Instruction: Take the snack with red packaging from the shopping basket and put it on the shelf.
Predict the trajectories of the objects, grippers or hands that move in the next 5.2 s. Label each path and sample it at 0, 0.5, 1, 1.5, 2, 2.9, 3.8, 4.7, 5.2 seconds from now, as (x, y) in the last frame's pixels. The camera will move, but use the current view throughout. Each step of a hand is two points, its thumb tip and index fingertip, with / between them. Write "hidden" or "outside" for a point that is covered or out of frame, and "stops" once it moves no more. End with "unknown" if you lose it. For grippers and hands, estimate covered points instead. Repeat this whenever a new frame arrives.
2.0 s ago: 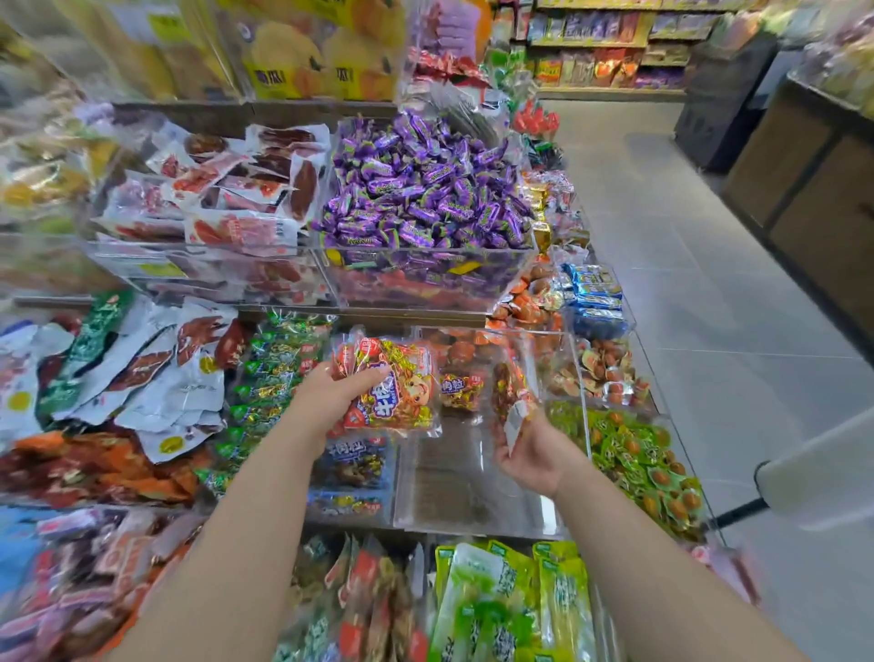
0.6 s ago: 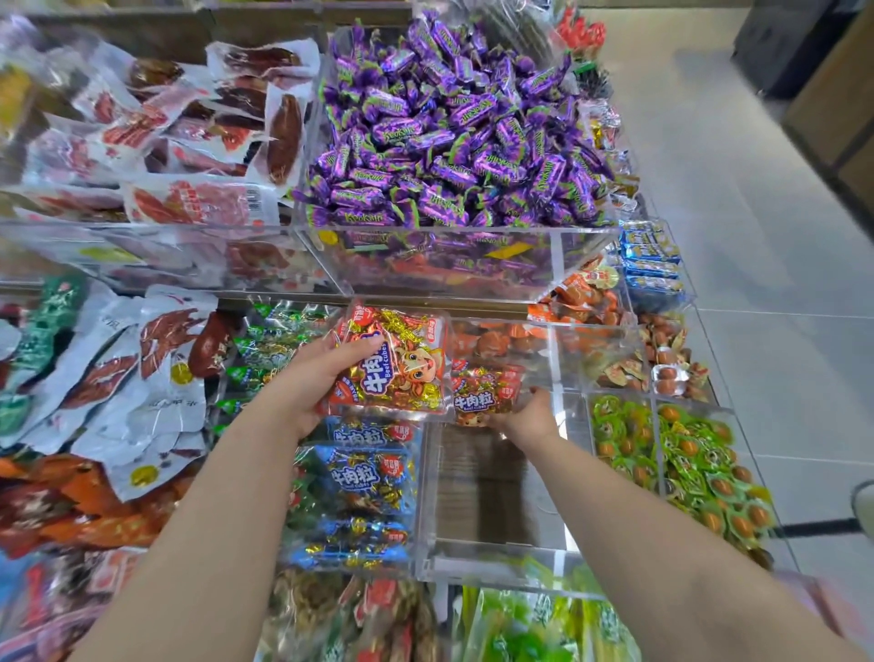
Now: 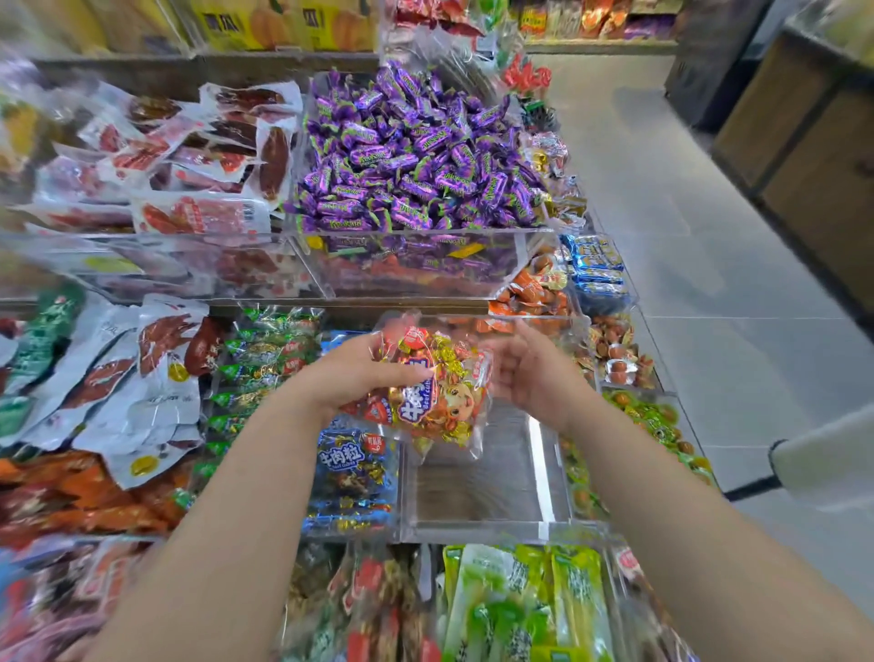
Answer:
red beef snack packet: (434, 386) (481, 404) (473, 425) (454, 408) stops
red beef snack packet: hidden (411, 399) (374, 384) (376, 383) (377, 383) (504, 416) (457, 426) stops
left hand: (433, 379)/(425, 361) (459, 374)/(430, 367) (382, 345)/(361, 344) (383, 349)/(376, 357) (382, 349)/(378, 357) (420, 370)/(411, 374) (416, 380)/(399, 402) (417, 376)/(401, 395) (560, 520)/(551, 529)
right hand: (495, 328)/(474, 349) (486, 424)/(494, 379) (478, 444)/(477, 420) (451, 421)/(489, 397) (447, 427)/(490, 405) (508, 429)/(519, 413) (452, 442)/(486, 422) (470, 448)/(521, 417) (604, 516)/(600, 511)

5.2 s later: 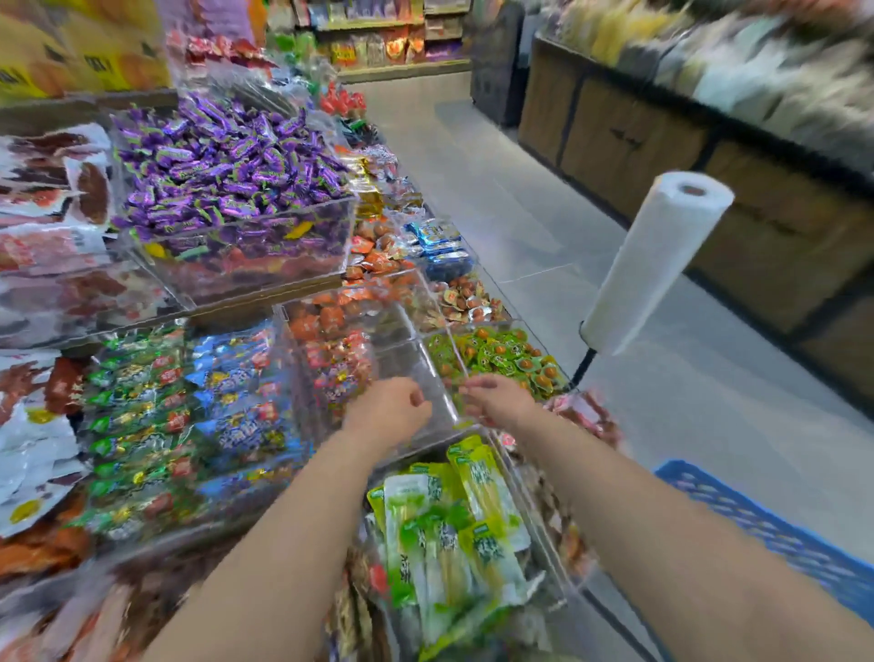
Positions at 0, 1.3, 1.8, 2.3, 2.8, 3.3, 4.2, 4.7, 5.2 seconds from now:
red beef snack packet: hidden hidden hidden (762, 587) (732, 574) (732, 555) (747, 541) hidden hidden
red beef snack packet: hidden hidden hidden (858, 620) (820, 622) (816, 622) (817, 561) (760, 557) (749, 566)
left hand: (426, 402)/(421, 411) (756, 582)/(755, 589) (711, 567)/(716, 577) (786, 582)/(749, 575) (739, 587)/(715, 567) (730, 560)/(715, 542) (755, 515)/(756, 530) (737, 564)/(710, 543) (729, 576)/(705, 558)
right hand: (461, 394)/(459, 392) (796, 628)/(792, 625) (775, 602)/(766, 599) (790, 600)/(790, 603) (783, 613)/(843, 647) (777, 619)/(840, 638) (800, 554)/(781, 556) (795, 658)/outside (751, 641)/(795, 661)

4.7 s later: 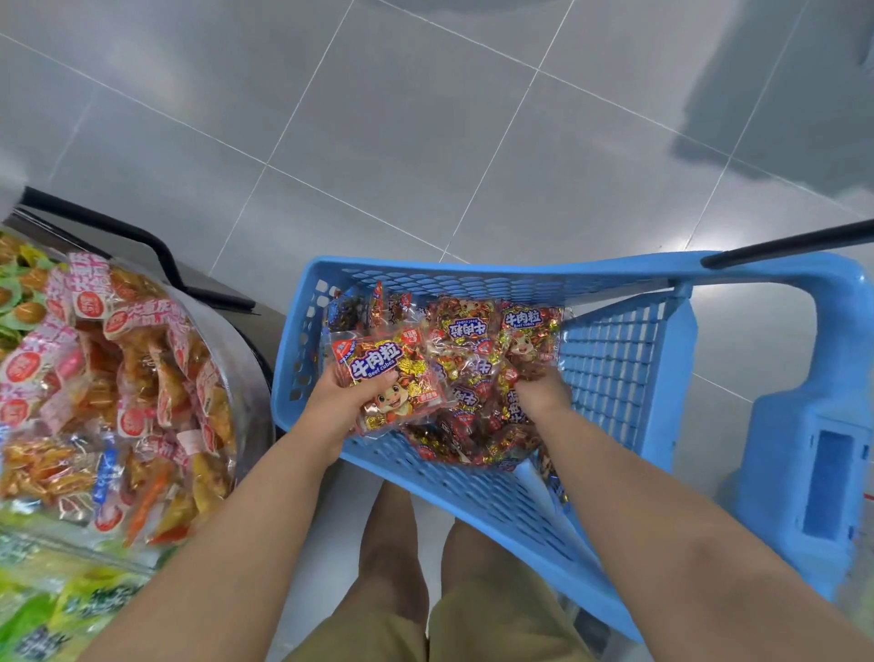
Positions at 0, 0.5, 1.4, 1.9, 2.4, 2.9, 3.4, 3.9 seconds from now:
red beef snack packet: (388, 378) (390, 388) (170, 506) outside outside outside outside outside
red beef snack packet: (508, 389) (503, 395) (298, 413) outside outside outside outside outside
left hand: (396, 377)/(378, 356) (401, 390)/(387, 372) (217, 475)/(178, 456) outside outside outside outside outside
right hand: (519, 379)/(526, 378) (477, 395)/(533, 363) (336, 393)/(343, 392) outside outside outside outside outside

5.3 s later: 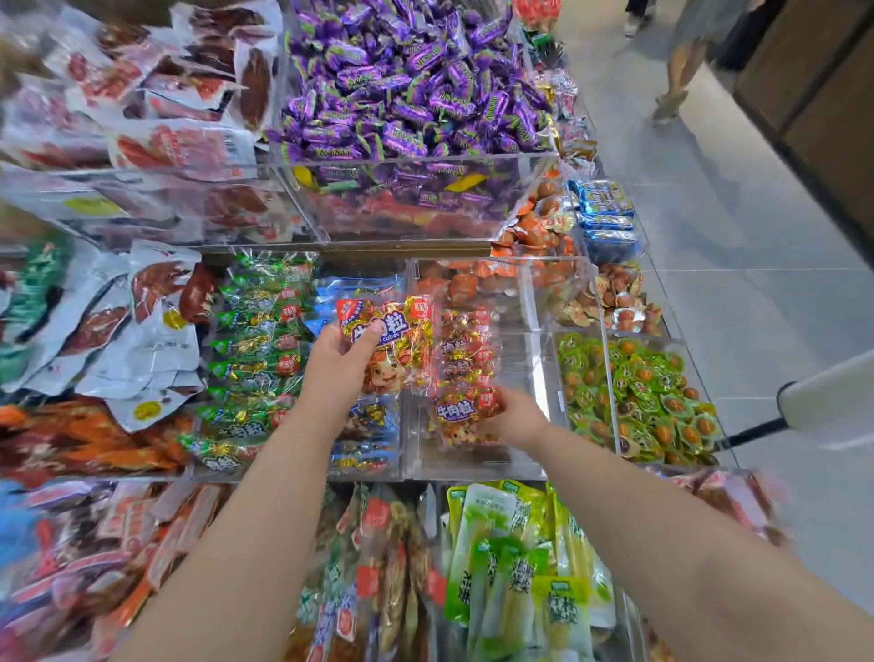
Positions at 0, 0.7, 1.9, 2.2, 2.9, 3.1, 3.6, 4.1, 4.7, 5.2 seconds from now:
red beef snack packet: (388, 343) (389, 344) (475, 410) (461, 418) (461, 425) (460, 422) (459, 419) (465, 426) (465, 426) hidden
left hand: (376, 319)/(368, 340) (375, 322)/(373, 330) (414, 399)/(391, 413) (414, 412)/(387, 424) (413, 411)/(384, 419) (413, 411)/(385, 419) (410, 411)/(385, 418) (410, 391)/(389, 419) (730, 609)/(713, 631) outside
right hand: (471, 432)/(474, 398) (456, 421)/(481, 402) (498, 423)/(496, 386) (466, 445)/(474, 422) (464, 451)/(507, 381) (454, 449)/(487, 380) (460, 445)/(503, 393) (487, 441)/(519, 404) (813, 594)/(804, 587) outside

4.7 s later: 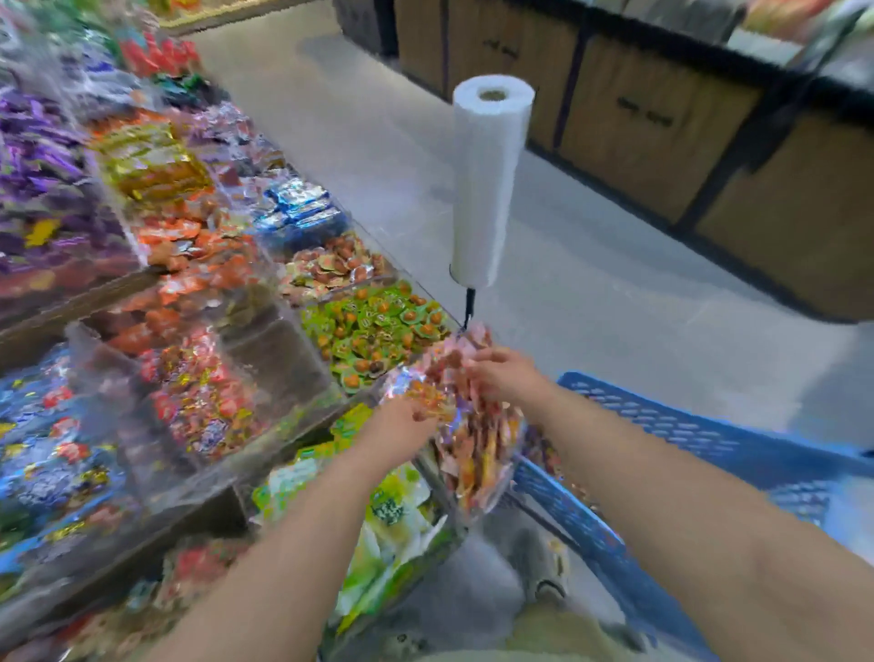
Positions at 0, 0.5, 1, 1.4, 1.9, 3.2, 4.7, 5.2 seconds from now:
blue beef snack packet: hidden hidden (564, 411) (573, 410) (624, 437) (556, 409) (558, 409) (580, 387)
red beef snack packet: hidden hidden hidden hidden hidden (602, 428) (577, 439) (600, 414)
red beef snack packet: hidden hidden hidden hidden hidden hidden (643, 457) (649, 423)
left hand: (432, 418)/(418, 437) (609, 443)/(612, 454) (572, 425)/(551, 410) (573, 406)/(564, 402) (629, 450)/(618, 422) (561, 408)/(558, 396) (585, 430)/(563, 420) (621, 401)/(588, 396)
right hand: (472, 374)/(464, 374) (703, 458)/(692, 463) (651, 485)/(644, 490) (632, 456)/(624, 465) (633, 447)/(636, 437) (610, 421)/(613, 425) (634, 454)/(659, 458) (650, 425)/(653, 411)

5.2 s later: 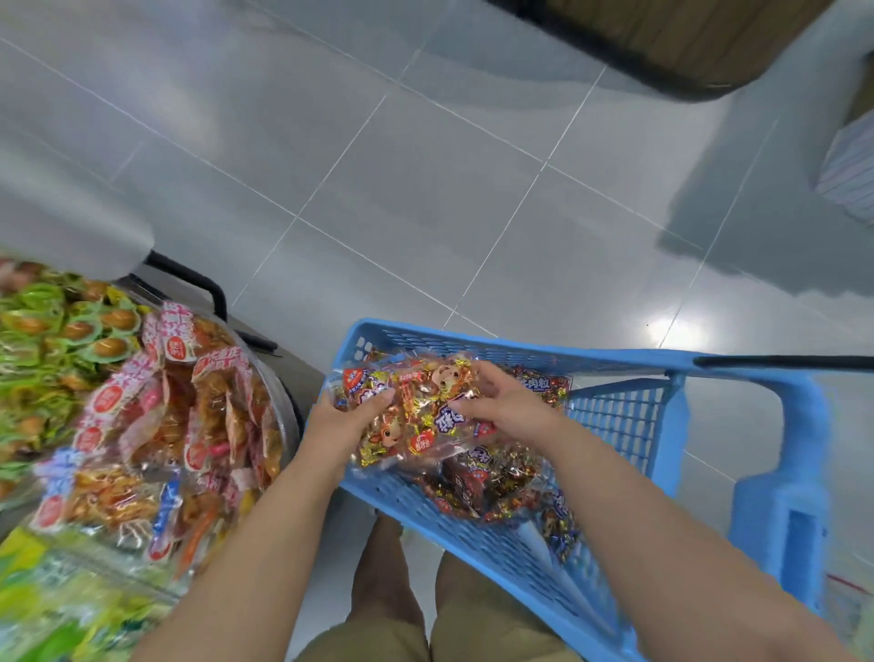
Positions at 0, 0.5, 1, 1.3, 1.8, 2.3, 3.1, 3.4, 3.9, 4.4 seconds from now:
blue beef snack packet: (341, 382) outside outside hidden hidden hidden hidden outside outside outside
red beef snack packet: (376, 414) (57, 500) outside outside outside outside outside outside outside outside
red beef snack packet: (442, 403) (3, 457) outside outside outside outside outside stops
left hand: (395, 392)/(366, 380) (41, 458)/(4, 466) outside unknown
right hand: (447, 402)/(466, 356) (155, 401)/(181, 366) outside outside outside outside outside outside outside outside

